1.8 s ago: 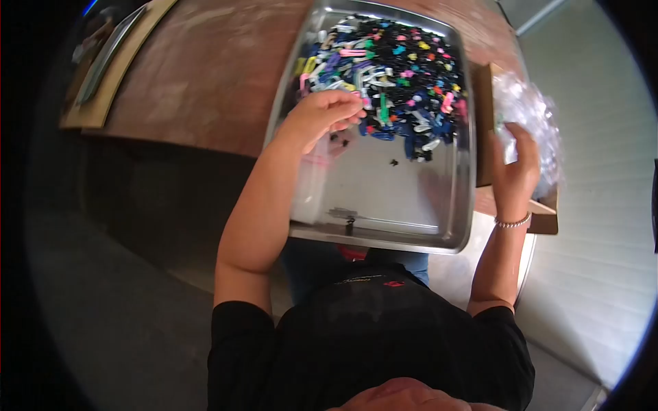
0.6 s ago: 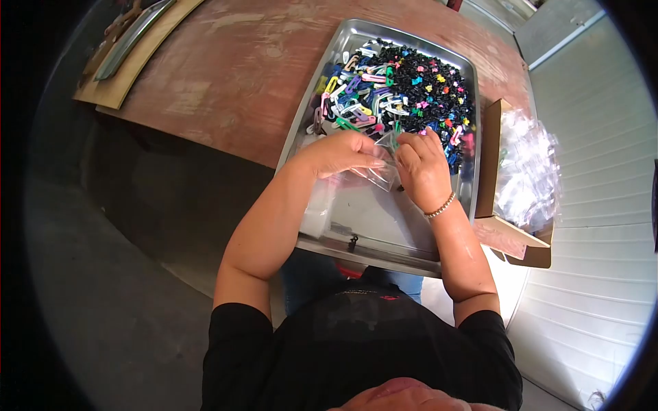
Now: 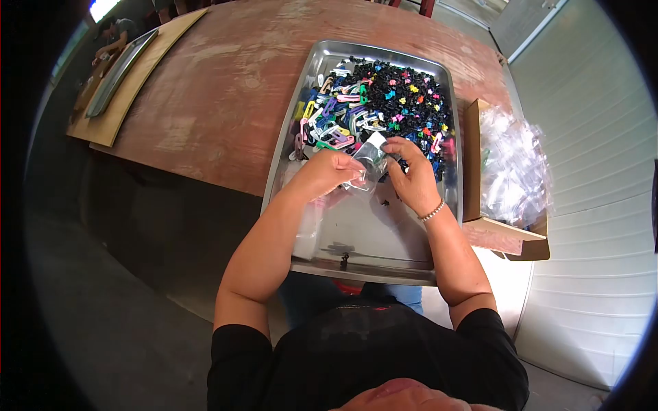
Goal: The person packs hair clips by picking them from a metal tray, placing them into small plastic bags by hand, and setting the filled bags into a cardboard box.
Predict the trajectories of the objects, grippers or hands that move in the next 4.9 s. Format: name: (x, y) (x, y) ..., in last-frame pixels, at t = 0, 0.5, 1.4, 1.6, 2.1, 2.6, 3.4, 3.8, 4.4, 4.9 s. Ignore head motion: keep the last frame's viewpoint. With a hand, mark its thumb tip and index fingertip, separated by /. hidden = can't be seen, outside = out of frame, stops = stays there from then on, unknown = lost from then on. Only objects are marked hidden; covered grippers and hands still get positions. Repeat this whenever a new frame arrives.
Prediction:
small clear plastic bag: (369, 162) (367, 182) (365, 189) (362, 195) (376, 211) (372, 221) (361, 219) (356, 195) (360, 188) (367, 184)
pile of assorted hair clips: (376, 111) (376, 111) (376, 111) (376, 111) (376, 111) (385, 112) (386, 123) (378, 118) (376, 123) (374, 126)
left hand: (357, 175)/(363, 172) (359, 182)/(364, 177) (364, 213)/(374, 191) (367, 215)/(382, 191) (366, 223)/(380, 210) (356, 238)/(376, 228) (361, 230)/(376, 220) (358, 209)/(372, 196) (358, 201)/(371, 187) (360, 202)/(374, 185)
right hand: (393, 164)/(387, 151) (381, 170)/(386, 164) (382, 194)/(375, 191) (382, 203)/(375, 199) (381, 145)/(382, 141) (317, 136)/(320, 111) (406, 89)/(429, 83) (380, 124)/(375, 105) (393, 139)/(395, 113) (354, 64)/(372, 57)

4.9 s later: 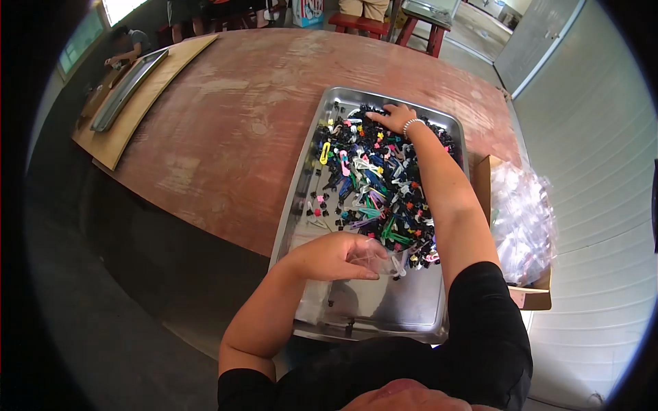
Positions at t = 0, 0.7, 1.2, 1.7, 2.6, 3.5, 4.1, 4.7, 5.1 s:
small clear plastic bag: (378, 260) (355, 223) (356, 219) (348, 209) (342, 212) (343, 204) (369, 219) (371, 219) (375, 233)
green snap hair clip: hidden hidden hidden (410, 229) (411, 203) (402, 207) (394, 211) (397, 210) (373, 235)
green snap hair clip: hidden hidden (400, 248) (400, 248) (400, 248) (363, 251) (400, 288) (393, 303) (391, 325)
pile of assorted hair clips: (382, 180) (390, 188) (395, 197) (392, 191) (391, 197) stops
left hand: (371, 279)/(385, 260) (359, 238)/(363, 227) (365, 239)/(365, 224) (356, 227)/(358, 215) (355, 226)/(355, 213) (352, 223)/(354, 206) (365, 234)/(364, 206) (368, 237)/(368, 211) (374, 244)/(378, 215)
right hand: (366, 116)/(383, 106) (394, 202)/(395, 193) (417, 281)/(431, 240) (421, 210)/(427, 179) (409, 209)/(413, 202) (377, 220)/(370, 214) (388, 223)/(390, 213) (398, 223)/(395, 212) (389, 237)/(376, 224)

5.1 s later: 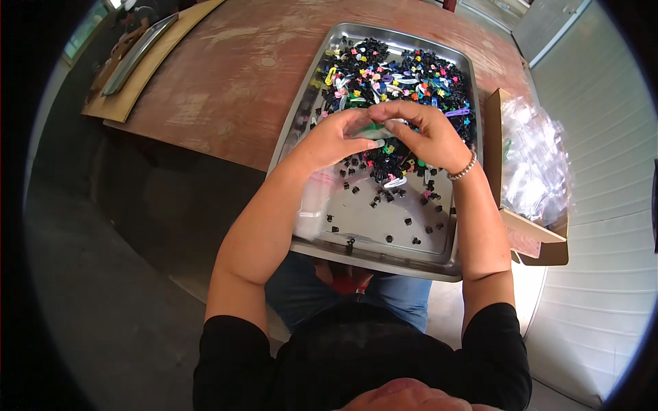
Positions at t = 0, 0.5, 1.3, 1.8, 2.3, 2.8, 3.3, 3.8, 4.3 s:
small clear plastic bag: (375, 129) (375, 128) (354, 99) (356, 102) (358, 108) (370, 120) (381, 119) (429, 123) (530, 177)
green snap hair clip: (372, 127) (376, 132) (343, 106) (344, 107) (347, 112) (359, 120) (364, 122) (427, 132) (526, 184)
green snap hair clip: (370, 128) (379, 136) (340, 111) (339, 113) (343, 115) (354, 123) (360, 125) (423, 135) (525, 187)
bunch of small black claw clips: hidden hidden hidden (345, 170) (352, 172) (395, 116) (399, 117) (435, 125) (519, 175)
left hand: (375, 145)/(380, 117) (377, 150)/(382, 122) (357, 121)/(353, 100) (354, 121)/(349, 98) (356, 128)/(352, 103) (361, 134)/(363, 108) (373, 142)/(376, 112) (372, 140)/(379, 120) (374, 146)/(379, 133)
right hand: (389, 130)/(375, 114) (393, 130)/(390, 124) (389, 140)/(387, 126) (351, 180)/(343, 160) (356, 181)/(350, 170) (394, 127)/(393, 114) (403, 115)/(398, 96) (450, 108)/(450, 109) (546, 167)/(543, 164)

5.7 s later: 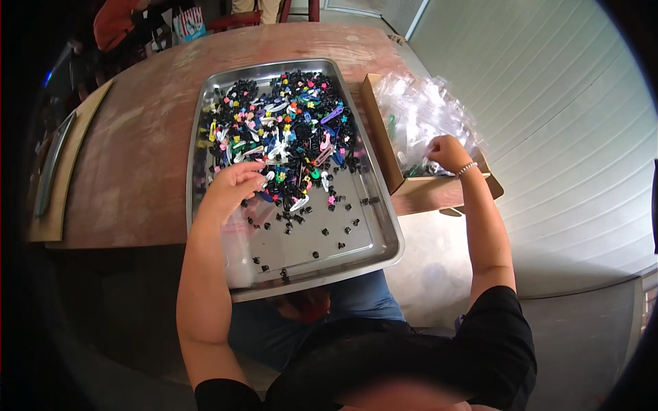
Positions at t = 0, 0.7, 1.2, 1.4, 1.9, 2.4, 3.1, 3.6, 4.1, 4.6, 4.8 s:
small clear plastic bag: hidden hidden hidden (230, 231) (232, 242) (250, 200) (262, 187) (266, 179) (260, 188) (268, 167) (274, 173)
left hand: (259, 181)/(262, 167) (259, 179)/(261, 167) (235, 164)/(236, 160) (244, 173)/(247, 174) (255, 191)/(249, 202) (242, 165)/(250, 174) (264, 192)/(264, 188) (265, 195)/(266, 185) (278, 215)/(281, 188) (270, 193)/(273, 175) (275, 200)/(279, 181)
right hand: (427, 159)/(430, 157) (430, 122)/(428, 118) (272, 247)/(262, 241) (253, 242)/(244, 236) (253, 249)/(243, 246) (270, 185)/(270, 187) (270, 182)/(270, 160) (267, 190)/(263, 186) (265, 210)/(261, 207) (334, 198)/(332, 178) (338, 213)/(329, 185)

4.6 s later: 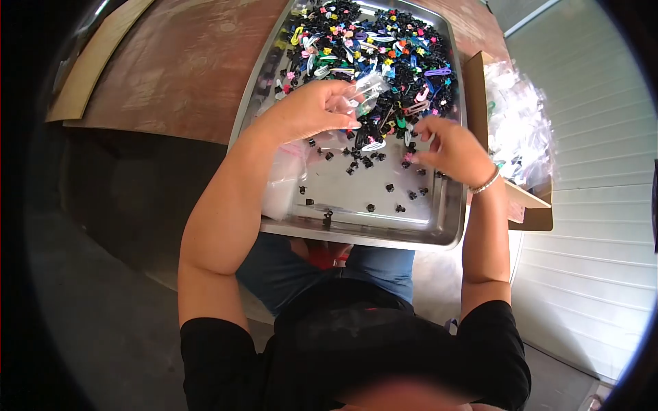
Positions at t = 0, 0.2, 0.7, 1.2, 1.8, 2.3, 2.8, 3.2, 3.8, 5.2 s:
small clear plastic bag: (362, 95) (365, 103) (369, 111) (354, 106) (349, 73) (353, 74) (347, 84) (345, 86) (350, 90) (365, 114)
bunch of small black and pink claw clips: (410, 156) (411, 157) (411, 147) (365, 99) hidden hidden hidden hidden hidden (360, 129)
brownish pink snap hair clip: (415, 108) (415, 108) (415, 108) (415, 110) (415, 112) (412, 103) (381, 115) (390, 109) (385, 100) (363, 119)
left hand: (353, 123)/(363, 105) (355, 133)/(366, 114) (358, 141)/(369, 118) (361, 132)/(373, 111) (353, 100)/(357, 90) (353, 104)/(356, 95) (347, 114)/(350, 102) (342, 112)/(347, 100) (344, 118)/(348, 107) (353, 122)/(367, 112)
right hand: (418, 158)/(423, 136) (411, 175)/(414, 142) (409, 160)/(410, 146) (372, 104)/(365, 84) (417, 125)/(419, 124) (421, 110)/(420, 103) (387, 127)/(384, 120) (387, 114)/(392, 110) (389, 99)/(392, 96) (378, 94)/(366, 99)

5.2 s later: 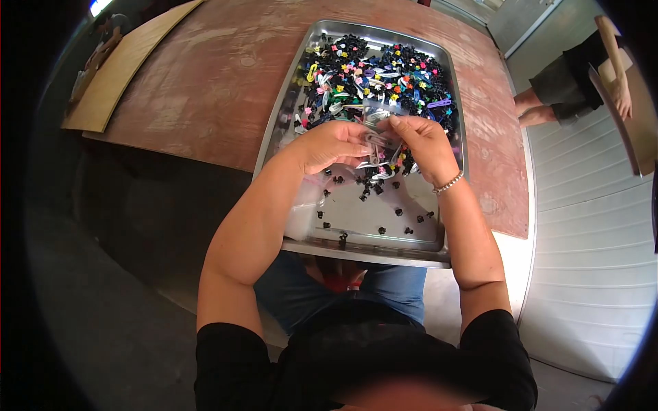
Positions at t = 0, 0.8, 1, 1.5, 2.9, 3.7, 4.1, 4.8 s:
small clear plastic bag: (380, 142) (457, 169) (458, 156) stops
small clear plastic bag: hidden hidden hidden (312, 182) (342, 158) (357, 161) (377, 138) (367, 139)
bunch of small black and pink claw clips: (376, 156) (454, 181) (450, 175) (450, 175) hidden hidden hidden hidden
brownish pink snap hair clip: (378, 147) (455, 172) (454, 161) stops
left hand: (370, 149)/(382, 140) (374, 149)/(378, 143) (370, 145)/(375, 138) (359, 130)/(364, 125) (360, 123)/(356, 136) (362, 150)/(369, 141) (359, 154)/(371, 143) (369, 173)/(383, 156)
right hand: (391, 122)/(381, 128) (473, 152)/(480, 158) (489, 149)/(500, 143) (329, 200)/(316, 188) (372, 147)/(375, 148) (376, 143)/(380, 136) (374, 144)/(371, 138) (370, 155)/(366, 151)

